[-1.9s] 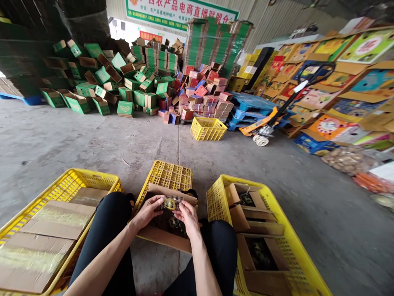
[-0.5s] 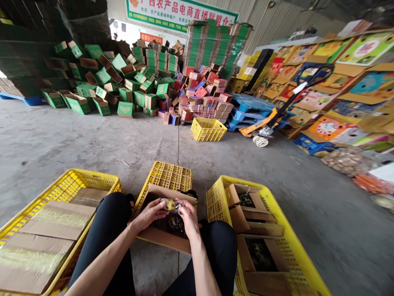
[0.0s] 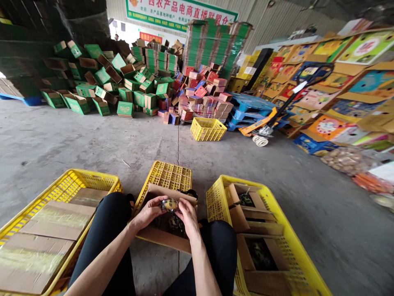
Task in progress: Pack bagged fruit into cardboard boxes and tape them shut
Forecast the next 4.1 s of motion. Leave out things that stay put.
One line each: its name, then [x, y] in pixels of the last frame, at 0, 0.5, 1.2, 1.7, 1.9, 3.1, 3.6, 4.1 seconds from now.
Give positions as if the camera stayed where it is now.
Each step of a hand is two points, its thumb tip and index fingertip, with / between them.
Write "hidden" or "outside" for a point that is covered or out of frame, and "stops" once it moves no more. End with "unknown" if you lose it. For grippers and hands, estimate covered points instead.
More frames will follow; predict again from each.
bagged yellow fruit: hidden hidden [172, 215] [172, 206] [172, 206] [168, 207] [170, 204] [171, 203]
left hand: [165, 210]/[168, 197] [165, 205]/[167, 199] [164, 209]/[164, 204] [166, 204]/[170, 204] [165, 203]/[167, 204] [161, 196]/[165, 197] [163, 199]/[164, 201] [160, 195]/[164, 198]
right hand: [180, 201]/[180, 199] [179, 202]/[178, 198] [175, 222]/[171, 213] [179, 203]/[180, 202] [178, 203]/[179, 202] [175, 205]/[173, 209] [178, 202]/[179, 202] [179, 201]/[180, 202]

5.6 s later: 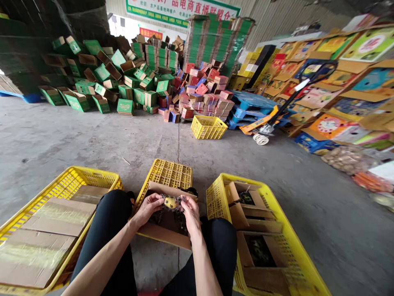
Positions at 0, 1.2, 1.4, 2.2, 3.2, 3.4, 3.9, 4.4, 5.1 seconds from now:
bagged yellow fruit: [172, 202] [169, 200] [169, 201] [159, 207] hidden hidden hidden hidden hidden
left hand: [164, 199]/[162, 200] [160, 193]/[162, 192] [164, 199]/[166, 197] [161, 198]/[158, 197] [165, 208]/[167, 202] [165, 199]/[165, 193] [164, 197]/[165, 200] [161, 193]/[161, 196] [161, 194]/[163, 199]
right hand: [181, 200]/[181, 196] [180, 201]/[178, 202] [179, 202]/[177, 203] [181, 199]/[181, 198] [181, 212]/[174, 207] [180, 203]/[174, 201] [176, 204]/[177, 193] [176, 202]/[174, 206] [179, 199]/[177, 198]

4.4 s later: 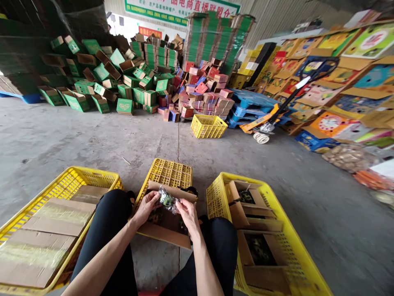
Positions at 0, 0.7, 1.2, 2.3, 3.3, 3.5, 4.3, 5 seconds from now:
left hand: [160, 193]/[161, 196] [161, 193]/[163, 198] [162, 194]/[164, 198] [163, 196]/[164, 195] [162, 196]/[162, 189] [162, 197]/[162, 190] [162, 196]/[159, 199] [166, 202]/[167, 206]
right hand: [176, 201]/[174, 205] [179, 198]/[177, 197] [176, 200]/[174, 201] [180, 199]/[178, 198] [180, 201]/[177, 201] [180, 200]/[181, 192] [178, 200]/[176, 201] [180, 197]/[177, 199]

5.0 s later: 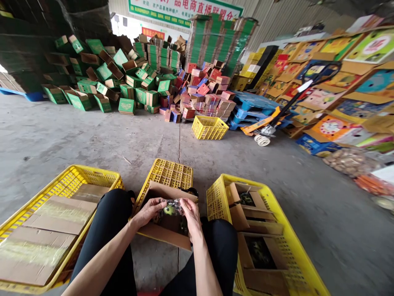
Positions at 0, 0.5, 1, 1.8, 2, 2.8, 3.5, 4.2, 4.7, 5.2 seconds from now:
bagged green fruit: [170, 208] [159, 202] hidden hidden hidden hidden hidden hidden hidden hidden
bagged green fruit: hidden hidden hidden [174, 217] [169, 206] [170, 200] stops
left hand: [167, 203]/[168, 207] [161, 196]/[161, 192] [164, 198]/[166, 195] [165, 198]/[165, 195] [166, 197]/[167, 194] [161, 194]/[161, 196] [169, 207]/[165, 192] [169, 207]/[166, 196] [168, 203]/[169, 195] [170, 207]/[168, 197]
right hand: [181, 198]/[178, 200] [179, 217]/[177, 214] [180, 221]/[178, 220] [179, 218]/[178, 213] [177, 207]/[174, 202] [170, 207]/[172, 202] [172, 204]/[172, 201] [178, 201]/[177, 199] [180, 200]/[180, 201] [175, 204]/[177, 196]

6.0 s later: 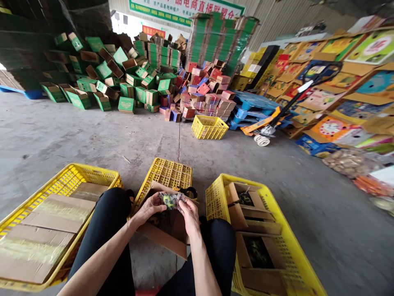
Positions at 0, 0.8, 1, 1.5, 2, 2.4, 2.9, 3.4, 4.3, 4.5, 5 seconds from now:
left hand: [168, 206]/[168, 194] [160, 192]/[167, 196] [164, 197]/[167, 197] [164, 201]/[164, 190] [165, 204]/[167, 198] [166, 205]/[166, 195] [167, 206]/[166, 193] [168, 207]/[171, 202] [167, 208]/[169, 193] [157, 190]/[170, 195] [165, 203]/[169, 196]
right hand: [179, 200]/[178, 196] [177, 202]/[176, 201] [175, 204]/[174, 204] [181, 198]/[180, 192] [177, 203]/[178, 201] [175, 201]/[176, 194] [172, 204]/[172, 205] [176, 200]/[177, 202] [181, 198]/[182, 199] [184, 200]/[185, 203] [183, 196]/[181, 191]

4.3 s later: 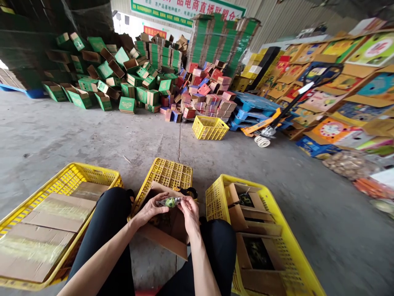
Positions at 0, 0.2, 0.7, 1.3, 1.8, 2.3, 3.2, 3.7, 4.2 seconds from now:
bagged green fruit: [170, 202] [173, 205] [171, 204] [170, 206] [169, 211] [171, 211] [171, 201] stops
left hand: [168, 208]/[169, 193] [157, 191]/[171, 196] [166, 204]/[169, 197] [168, 209]/[169, 200] [168, 211]/[170, 203] [167, 206]/[173, 202] [167, 208]/[169, 193] [165, 201]/[166, 196] [166, 207]/[165, 188]
right hand: [182, 199]/[182, 200] [184, 201]/[185, 203] [183, 196]/[181, 192] [176, 201]/[177, 196] [178, 199]/[178, 199] [182, 198]/[182, 199] [182, 199]/[180, 198] [176, 206]/[173, 204] [178, 201]/[178, 192]

